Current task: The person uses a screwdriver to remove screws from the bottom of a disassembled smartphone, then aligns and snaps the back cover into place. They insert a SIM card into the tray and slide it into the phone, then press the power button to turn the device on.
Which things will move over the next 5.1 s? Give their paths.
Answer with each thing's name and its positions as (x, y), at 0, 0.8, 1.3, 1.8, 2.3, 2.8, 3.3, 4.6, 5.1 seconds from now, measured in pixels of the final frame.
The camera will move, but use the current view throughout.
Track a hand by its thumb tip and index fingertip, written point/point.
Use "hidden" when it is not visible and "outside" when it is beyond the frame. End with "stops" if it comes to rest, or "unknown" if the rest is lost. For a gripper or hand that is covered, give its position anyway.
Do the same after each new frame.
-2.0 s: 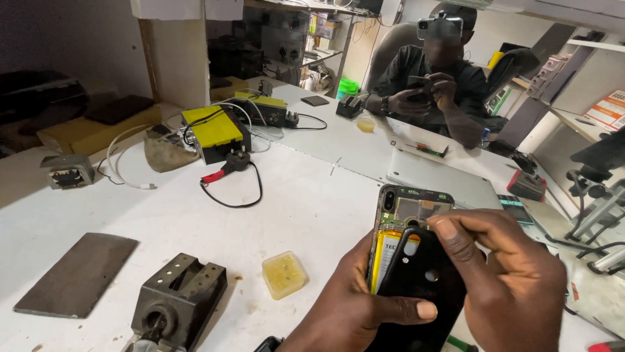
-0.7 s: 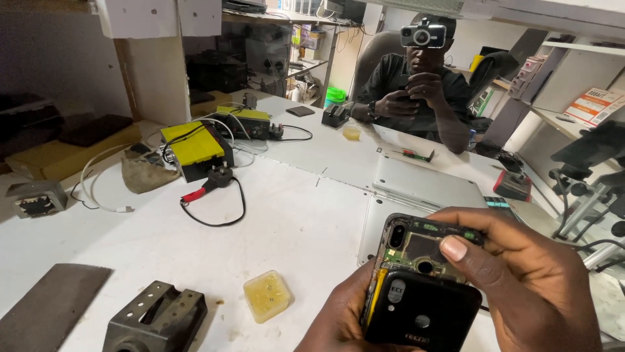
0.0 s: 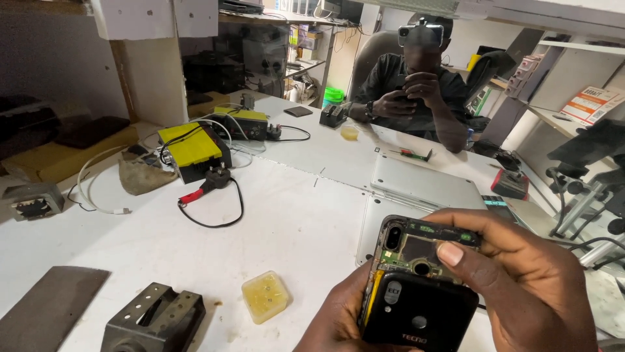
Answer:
left hand: (439, 349)/(444, 251) (429, 345)/(444, 254) (436, 343)/(452, 254) (440, 349)/(452, 251) (440, 348)/(452, 252) (431, 348)/(451, 259) (432, 345)/(445, 259) (434, 348)/(449, 263) (432, 348)/(441, 272)
right hand: (447, 249)/(425, 221) (449, 266)/(430, 224) (448, 266)/(428, 223) (448, 264)/(428, 222) (446, 263)/(427, 220) (443, 258)/(424, 218) (448, 257)/(424, 216) (451, 251)/(432, 228) (446, 247)/(424, 227)

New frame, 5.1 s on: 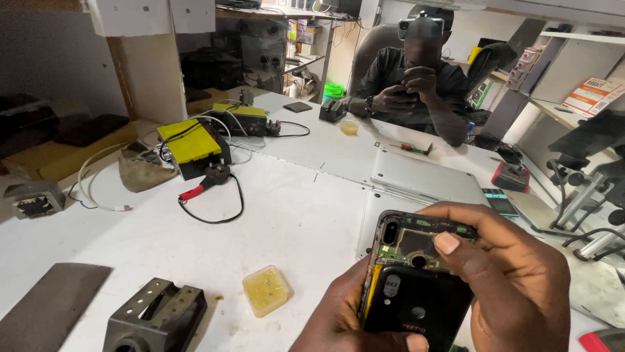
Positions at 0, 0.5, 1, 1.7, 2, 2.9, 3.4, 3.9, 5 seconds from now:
black smartphone: (418, 284) (414, 280) (413, 283) (410, 282) (407, 280) (380, 269) (391, 272) (398, 277) (391, 282)
black phone back cover: (415, 320) (410, 312) (411, 309) (408, 304) (406, 301) (393, 277) (392, 273) (398, 278) (391, 283)
left hand: (429, 336)/(439, 262) (422, 323)/(434, 255) (422, 318)/(433, 261) (419, 316)/(429, 262) (416, 312)/(425, 264) (399, 274)/(407, 233) (398, 274)/(411, 251) (406, 282)/(418, 268) (374, 249)/(339, 309)
right hand: (444, 238)/(422, 218) (440, 234)/(420, 217) (439, 236)/(415, 220) (434, 234)/(409, 219) (429, 232)/(405, 218) (424, 250)/(431, 228) (419, 226)/(422, 215) (433, 214)/(423, 230) (419, 214)/(450, 273)

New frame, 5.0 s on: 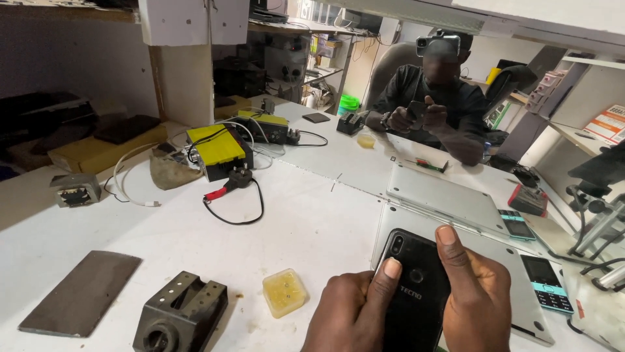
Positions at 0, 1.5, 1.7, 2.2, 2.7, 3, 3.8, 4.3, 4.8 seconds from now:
black smartphone: (413, 292) (311, 261) (321, 263) (383, 280) (417, 310) (421, 326) (407, 304) (372, 270) (351, 305)
black phone back cover: (413, 293) (319, 258) (331, 259) hidden hidden hidden hidden hidden hidden
left hand: (398, 260)/(363, 314) (276, 219)/(343, 254) (295, 222)/(359, 258) (384, 263)/(384, 270) (378, 256)/(386, 259) (376, 255)/(377, 267) (400, 317)/(391, 284) (344, 234)/(336, 217) (354, 263)/(342, 233)
right hand: (443, 229)/(472, 288) (326, 325)/(332, 286) (354, 302)/(346, 278) (403, 263)/(396, 254) (409, 262)/(407, 271) (394, 266)/(407, 297) (415, 254)/(412, 265) (388, 274)/(400, 296) (365, 285)/(365, 299)

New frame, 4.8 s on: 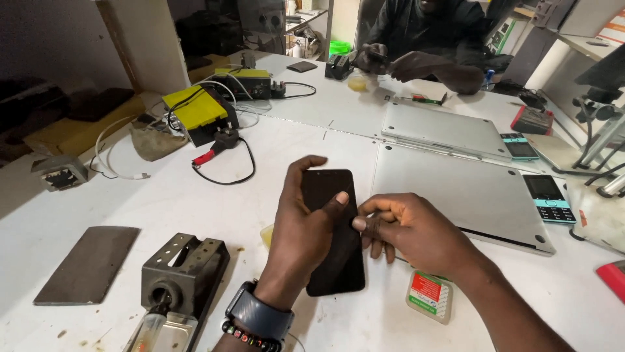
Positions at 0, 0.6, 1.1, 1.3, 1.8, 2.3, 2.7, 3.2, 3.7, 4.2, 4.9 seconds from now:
black smartphone: (334, 233) (338, 306) (343, 317) (337, 316) stops
black SIM tray: (359, 241) (359, 241) (362, 239) (363, 238) (370, 248) (377, 247) (360, 232) (354, 207) (355, 189) stops
green SIM card: hidden hidden hidden hidden hidden hidden (382, 248) (381, 222) (380, 192) (380, 189) (377, 186)
left hand: (342, 198)/(326, 170) (350, 264)/(330, 239) (359, 287)/(334, 261) (364, 294)/(337, 262) (358, 247)/(350, 234) (371, 244)/(366, 225) (362, 225)/(363, 218) (356, 201)/(349, 191) (353, 187)/(346, 189) (348, 184)/(354, 175) (348, 183)/(355, 180)
right hand: (357, 219)/(359, 233) (391, 239)/(384, 252) (364, 244)/(367, 240) (366, 245)/(369, 235) (373, 255)/(376, 243) (373, 242)/(373, 233) (383, 244)/(386, 247) (382, 242)/(375, 241) (387, 189)/(378, 188) (383, 192)/(378, 187) (383, 190)/(385, 184)

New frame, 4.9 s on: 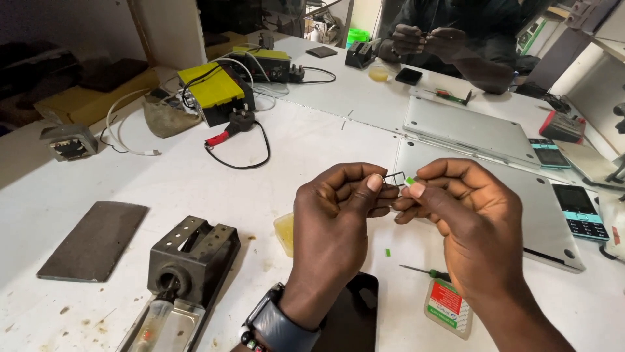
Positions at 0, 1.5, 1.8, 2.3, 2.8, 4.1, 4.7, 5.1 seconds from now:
black SIM tray: (393, 180) (404, 201) (397, 200) (393, 198) (420, 204) (402, 205) (399, 205) (396, 207)
green SIM card: (409, 181) (409, 204) (410, 207) hidden hidden hidden hidden hidden
green SIM card: (388, 252) (388, 252) (388, 252) hidden hidden hidden (410, 208) (403, 210)
left hand: (379, 176)/(385, 173) (409, 191)/(412, 188) (407, 200)/(408, 196) (390, 195)/(390, 196) (414, 201)/(413, 199) (416, 205)/(413, 209) (403, 202)/(403, 205) (390, 204)/(393, 206)
right hand: (416, 187)/(418, 179) (415, 203)/(410, 198) (416, 197)/(408, 192) (393, 254)/(395, 262) (393, 251)/(390, 256) (420, 214)/(420, 197) (415, 206)/(406, 194) (406, 204)/(394, 197)

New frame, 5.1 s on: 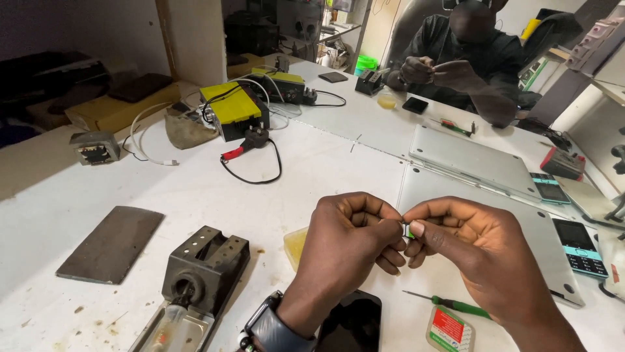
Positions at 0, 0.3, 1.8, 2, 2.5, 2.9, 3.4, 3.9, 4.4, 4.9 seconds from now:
black smartphone: (352, 326) (352, 326) (352, 326) (352, 326) (341, 318) (350, 308) (414, 253) (422, 253) stops
black SIM tray: (404, 230) (399, 227) (405, 225) (407, 226) (382, 205) (380, 201) (376, 185) (398, 205) (394, 206) (390, 206)
green SIM card: hidden hidden hidden (409, 226) (382, 205) (380, 201) (375, 186) (397, 205) (393, 207) (389, 206)
green SIM card: (411, 233) (409, 232) (412, 228) (418, 228) (391, 205) (388, 202) (386, 185) (408, 206) (404, 207) (399, 207)
left hand: (400, 226)/(402, 228) (410, 229)/(401, 227) (407, 231)/(410, 218) (405, 229)/(406, 217) (377, 212)/(380, 199) (375, 209)/(377, 196) (369, 195)/(372, 180) (390, 213)/(392, 197) (385, 214)/(389, 199) (383, 214)/(385, 199)
right hand: (414, 227)/(402, 220) (415, 226)/(404, 220) (416, 222)/(408, 207) (423, 214)/(409, 207) (305, 328)/(366, 269) (325, 328)/(353, 291) (410, 216)/(390, 219) (419, 211)/(394, 216) (417, 210)/(406, 225) (419, 211)/(400, 199)

